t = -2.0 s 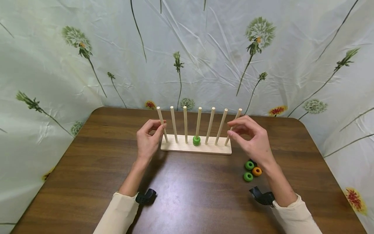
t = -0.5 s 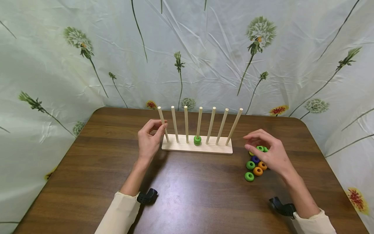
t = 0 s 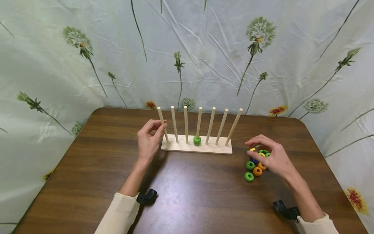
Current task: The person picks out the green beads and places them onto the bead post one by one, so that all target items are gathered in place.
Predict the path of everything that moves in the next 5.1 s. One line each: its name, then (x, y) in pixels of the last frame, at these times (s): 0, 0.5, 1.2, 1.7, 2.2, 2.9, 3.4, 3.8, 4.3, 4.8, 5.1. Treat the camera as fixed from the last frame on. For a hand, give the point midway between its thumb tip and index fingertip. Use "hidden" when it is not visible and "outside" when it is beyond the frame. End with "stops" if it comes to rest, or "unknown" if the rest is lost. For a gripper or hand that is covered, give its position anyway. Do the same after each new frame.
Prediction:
green wooden bead: (250, 166) (250, 166) (250, 166) (250, 166) (250, 165) (249, 161) (249, 152) (249, 148) (246, 144) (243, 140) (241, 138)
right hand: (246, 149) (248, 154) (246, 161) (246, 164) (246, 165) (246, 160) (246, 151) (247, 147) (245, 143) (242, 139) (241, 139)

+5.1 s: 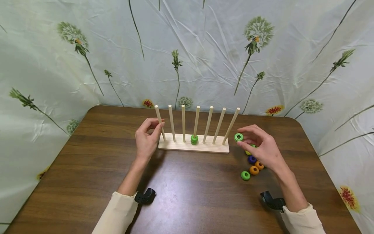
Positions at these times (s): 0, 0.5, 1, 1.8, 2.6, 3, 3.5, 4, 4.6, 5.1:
green wooden bead: (238, 137) (236, 135) (233, 135) (229, 129) (223, 124) (220, 122) (217, 121) (212, 119) (209, 116) (206, 113)
right hand: (238, 138) (235, 137) (232, 138) (229, 132) (223, 127) (220, 125) (216, 123) (212, 121) (209, 119) (206, 115)

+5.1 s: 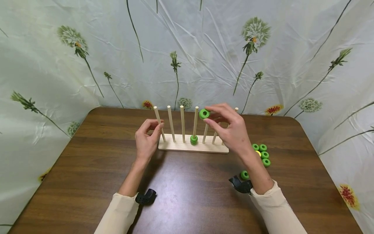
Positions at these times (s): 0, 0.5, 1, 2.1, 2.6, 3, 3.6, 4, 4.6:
green wooden bead: (204, 114) (201, 109) (199, 107) (194, 135) stops
right hand: (204, 116) (200, 111) (198, 108) (198, 111) (207, 120) (213, 125) (219, 132) (223, 136) (229, 142)

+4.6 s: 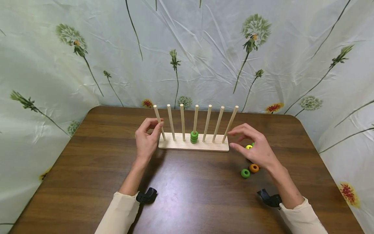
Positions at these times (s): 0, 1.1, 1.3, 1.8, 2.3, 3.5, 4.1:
green wooden bead: (245, 173) (245, 173) (245, 173) (245, 173) (245, 173) (244, 172) (243, 165)
right hand: (229, 141) (239, 154) (240, 158) (242, 164) (243, 168) (242, 174) (241, 166)

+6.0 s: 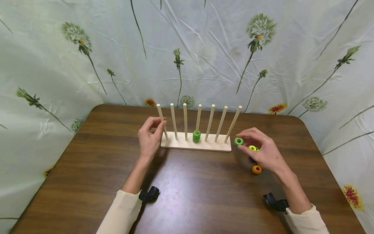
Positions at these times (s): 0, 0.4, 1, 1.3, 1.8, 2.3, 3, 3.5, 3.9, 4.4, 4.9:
green wooden bead: (239, 141) (237, 139) (234, 133) (232, 131) (229, 126) (223, 123) (218, 120) (213, 116) (210, 113) (207, 110) (203, 108)
right hand: (237, 143) (236, 141) (233, 135) (231, 133) (229, 127) (223, 124) (218, 121) (213, 119) (211, 115) (207, 112) (202, 109)

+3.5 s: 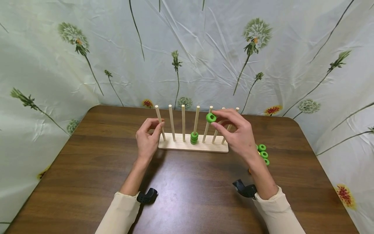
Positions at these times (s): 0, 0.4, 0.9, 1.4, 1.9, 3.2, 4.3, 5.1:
green wooden bead: (211, 118) (209, 115) (205, 111) (201, 109) (200, 106) (195, 131) stops
right hand: (212, 120) (209, 116) (205, 113) (201, 110) (200, 108) (206, 112) (230, 126) (240, 130)

